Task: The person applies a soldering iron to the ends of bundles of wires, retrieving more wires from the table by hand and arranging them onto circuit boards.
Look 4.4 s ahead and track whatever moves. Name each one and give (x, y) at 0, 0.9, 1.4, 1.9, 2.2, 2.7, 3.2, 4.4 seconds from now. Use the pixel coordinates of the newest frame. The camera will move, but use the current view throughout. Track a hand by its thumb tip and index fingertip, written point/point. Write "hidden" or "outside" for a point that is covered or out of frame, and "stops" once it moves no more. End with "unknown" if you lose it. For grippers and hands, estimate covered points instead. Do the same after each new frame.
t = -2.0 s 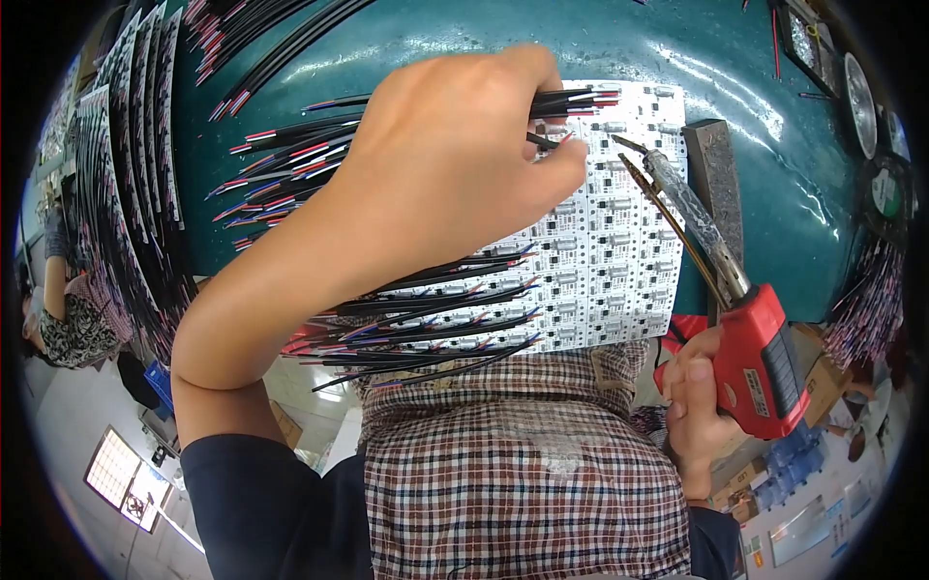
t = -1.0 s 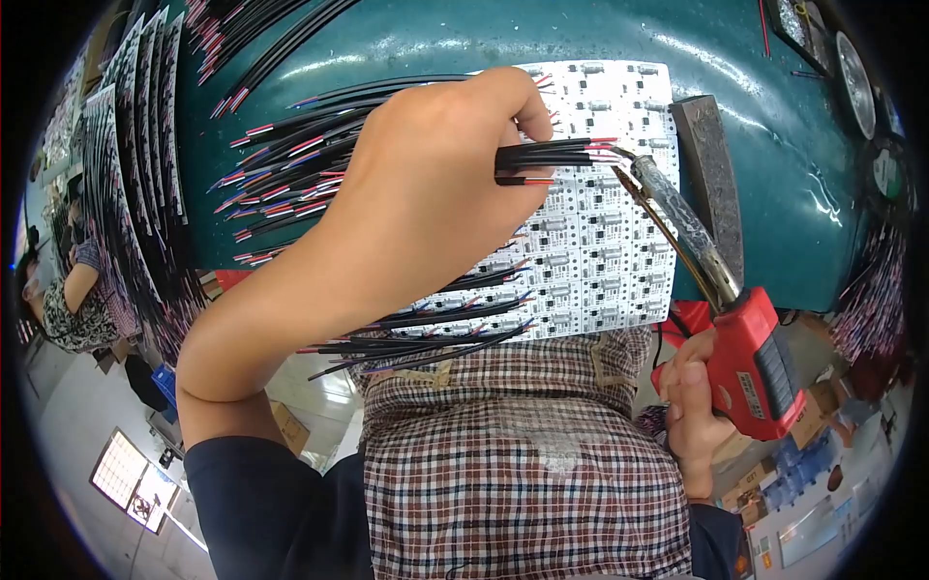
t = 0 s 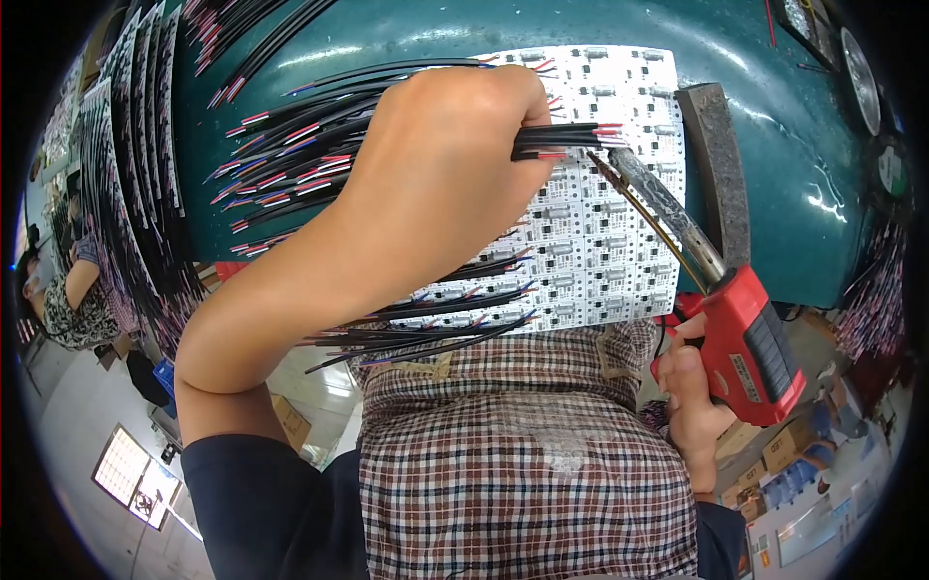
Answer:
red soldering gun: (736, 300) (729, 310) (738, 314) (753, 321) (751, 331) (733, 330) (712, 313) (721, 324)
black wire bundle with red and white tips: (537, 138) (534, 121) (541, 125) (563, 83) (488, 13) (526, 179) (531, 188) (534, 178)
left hand: (533, 150)/(520, 125) (544, 144)/(522, 121) (547, 146)/(517, 126) (549, 109)/(533, 80) (523, 110)/(536, 71) (526, 182)/(520, 170) (523, 185)/(512, 175) (540, 182)/(512, 173)
right hand: (676, 346)/(681, 331) (669, 356)/(673, 350) (678, 356)/(680, 346) (692, 359)/(693, 349) (687, 366)/(692, 358) (668, 371)/(672, 360) (659, 356)/(665, 350) (661, 366)/(669, 350)

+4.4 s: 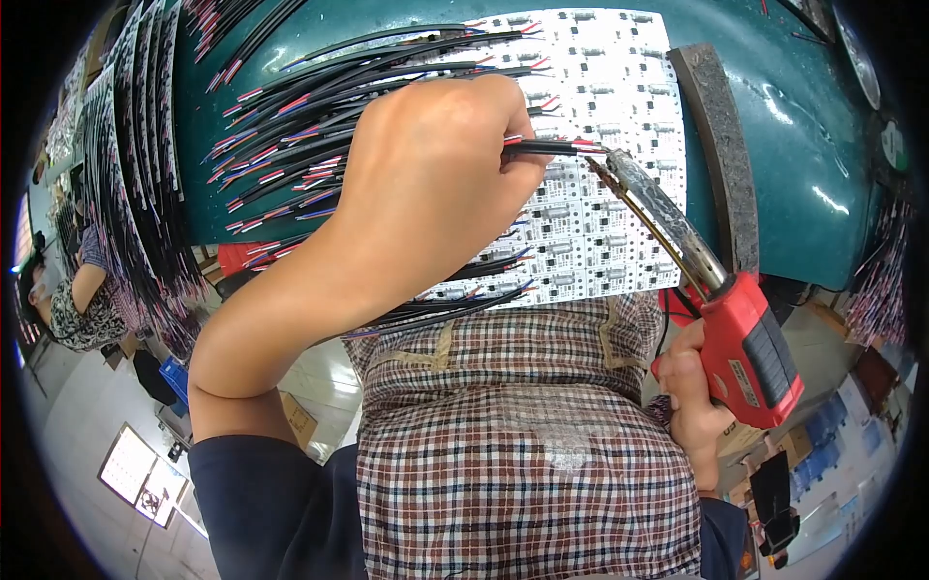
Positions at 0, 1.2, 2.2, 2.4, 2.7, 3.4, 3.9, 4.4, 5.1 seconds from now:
red soldering gun: (734, 306) (755, 319) (729, 315) (716, 308) (722, 308) (712, 305) (718, 310) (725, 312) (710, 307)
black wire bundle with red and white tips: (528, 146) (543, 124) (513, 177) (509, 176) (510, 156) (522, 162) (524, 153) (532, 150) (520, 135)
left hand: (536, 151)/(505, 142) (547, 141)/(521, 123) (527, 178)/(514, 157) (522, 177)/(510, 157) (532, 165)/(502, 163) (541, 168)/(505, 166) (544, 167)/(503, 158) (546, 165)/(504, 155) (540, 165)/(500, 146)
right hand: (672, 352)/(680, 335) (688, 352)/(689, 349) (668, 362)/(679, 329) (662, 356)/(673, 329) (663, 354)/(674, 333) (659, 352)/(663, 351) (663, 357)/(670, 343) (667, 357)/(670, 344) (659, 353)/(664, 347)

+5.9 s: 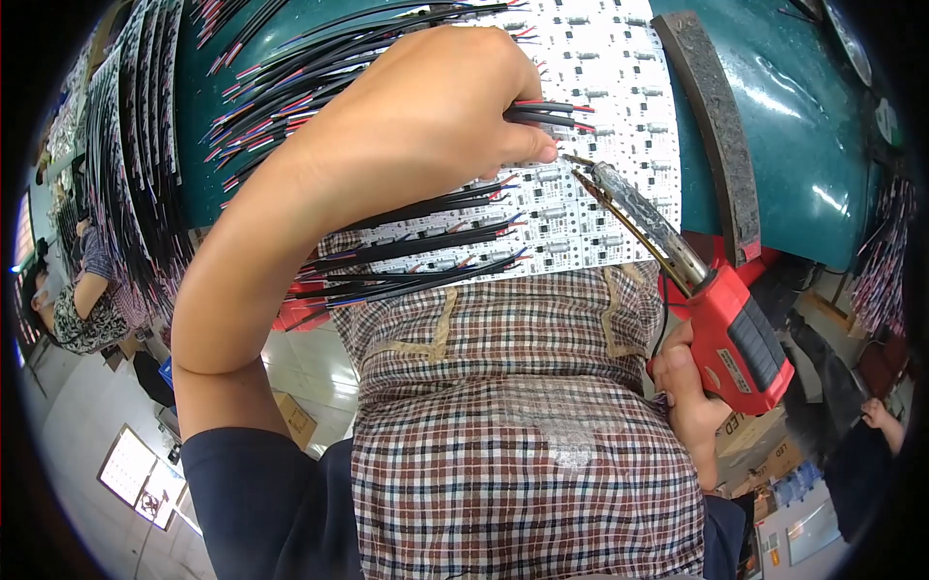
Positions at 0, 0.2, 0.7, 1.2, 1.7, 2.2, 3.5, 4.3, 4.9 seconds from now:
red soldering gun: (718, 296) (725, 303) (750, 310) (752, 319) (724, 314) (724, 314) (723, 320) (744, 322) (737, 333)
black wire bundle with red and white tips: (525, 112) (527, 114) (543, 96) (529, 119) (535, 198) (537, 201) (530, 165) (539, 167) (535, 201)
left hand: (547, 144)/(504, 127) (548, 143)/(500, 121) (561, 129)/(525, 105) (522, 126)/(535, 106) (534, 186)/(515, 180) (545, 183)/(515, 182) (532, 174)/(520, 157) (541, 181)/(525, 161) (548, 200)/(537, 188)
right hand: (666, 347)/(672, 339) (670, 351)/(678, 342) (692, 352)/(693, 341) (691, 360)/(692, 344) (668, 359)/(674, 353) (669, 360)/(681, 343) (668, 366)/(678, 352) (687, 363)/(687, 362) (677, 372)/(681, 359)

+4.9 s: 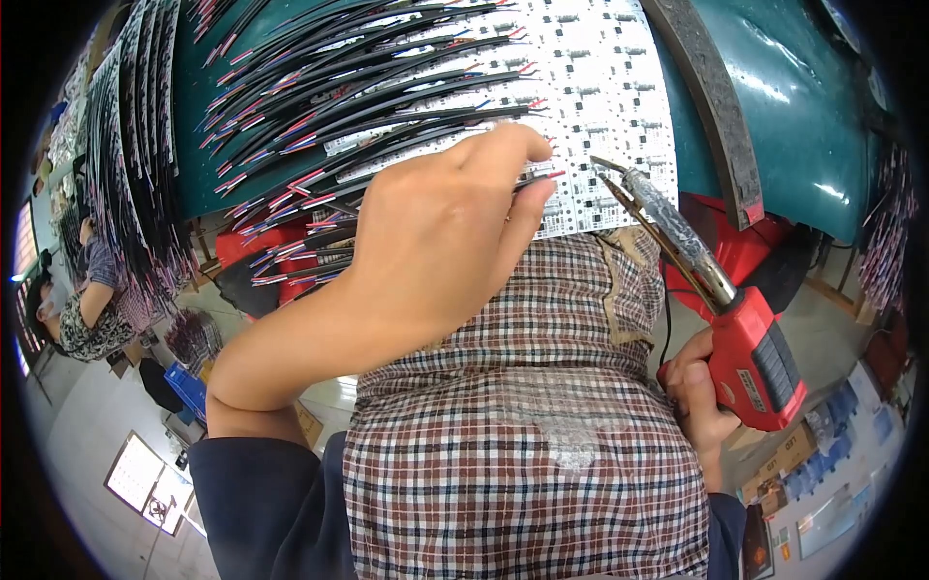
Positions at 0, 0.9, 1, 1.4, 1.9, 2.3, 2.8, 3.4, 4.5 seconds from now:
red soldering gun: (745, 319) (724, 313) (728, 312) (721, 313) (726, 315) (716, 318) (735, 319) (753, 313) (710, 320)
black wire bundle with red and white tips: (525, 183) (343, 212) (343, 211) (344, 209) (338, 201) (331, 191) (380, 175) (453, 157) hidden
left hand: (540, 181)/(528, 169) (537, 185)/(515, 187) (536, 185)/(514, 187) (537, 186)/(517, 183) (534, 187)/(512, 182) (535, 187)/(517, 176) (531, 189)/(517, 180) (497, 163)/(523, 142) (538, 209)/(530, 209)
right hand: (683, 362)/(688, 349) (669, 356)/(677, 344) (669, 358)/(677, 347) (667, 359)/(676, 345) (665, 363)/(676, 344) (665, 361)/(676, 348) (679, 361)/(679, 359) (695, 352)/(693, 355) (660, 364)/(670, 354)

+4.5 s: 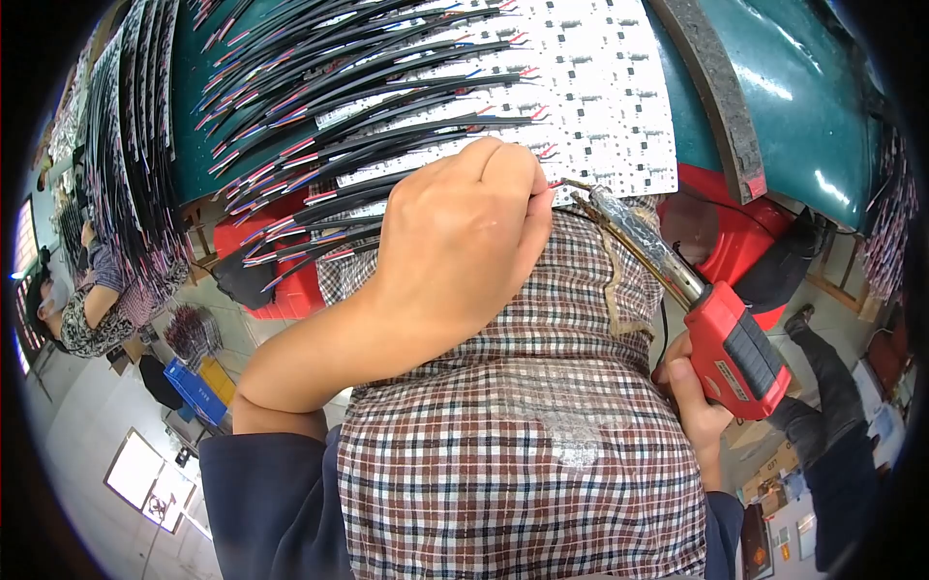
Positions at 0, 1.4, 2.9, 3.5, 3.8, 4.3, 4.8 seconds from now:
red soldering gun: (717, 313) (718, 324) (819, 304) (843, 279) (865, 277) hidden (834, 124)
right hand: (666, 360)/(675, 349) (668, 369)/(677, 358) (760, 344)/(755, 335) (783, 329)/(777, 318) (808, 326)/(798, 309) (866, 269)/(850, 266) (793, 196)/(791, 191)

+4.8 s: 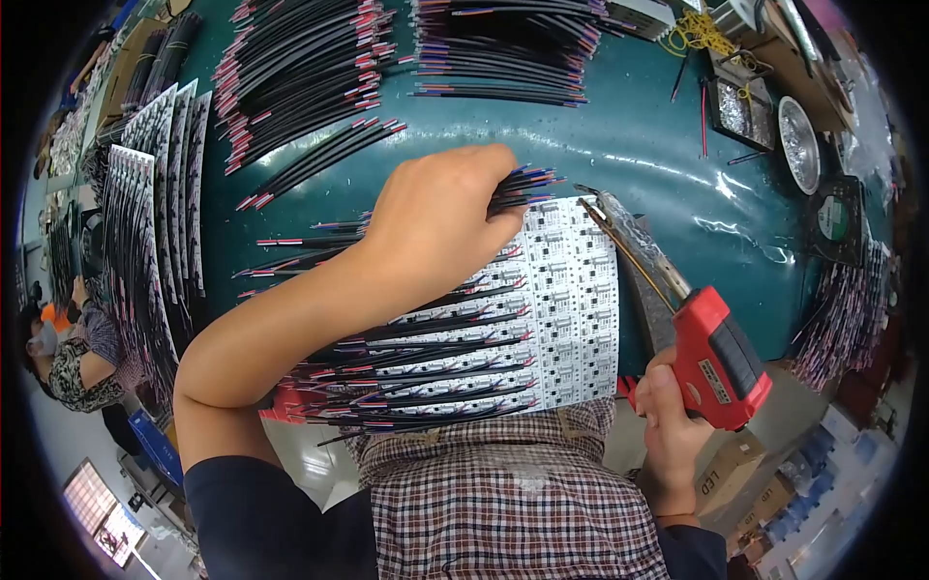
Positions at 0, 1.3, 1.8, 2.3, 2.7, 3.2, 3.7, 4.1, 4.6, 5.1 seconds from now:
red soldering gun: (703, 316) (677, 324) (668, 327) (696, 331) (700, 341) (668, 347) stops
black wire bundle with blue and orange tips: (511, 188) (518, 206) (516, 198) (517, 194) (495, 123) (513, 227) (523, 230) (513, 222) stops
left hand: (521, 205)/(493, 188) (506, 228)/(486, 210) (511, 216)/(492, 201) (513, 215)/(491, 197) (504, 159)/(483, 144) (512, 241)/(493, 227) (512, 242)/(489, 235) (512, 237)/(493, 226) stops
right hand: (655, 369)/(660, 362) (630, 374)/(641, 353) (623, 382)/(636, 353) (641, 378)/(648, 361) (645, 386)/(651, 373) (622, 394)/(631, 378) (617, 395)/(629, 374) (618, 398)/(633, 370) (616, 395)/(626, 380) (618, 397)/(629, 378)

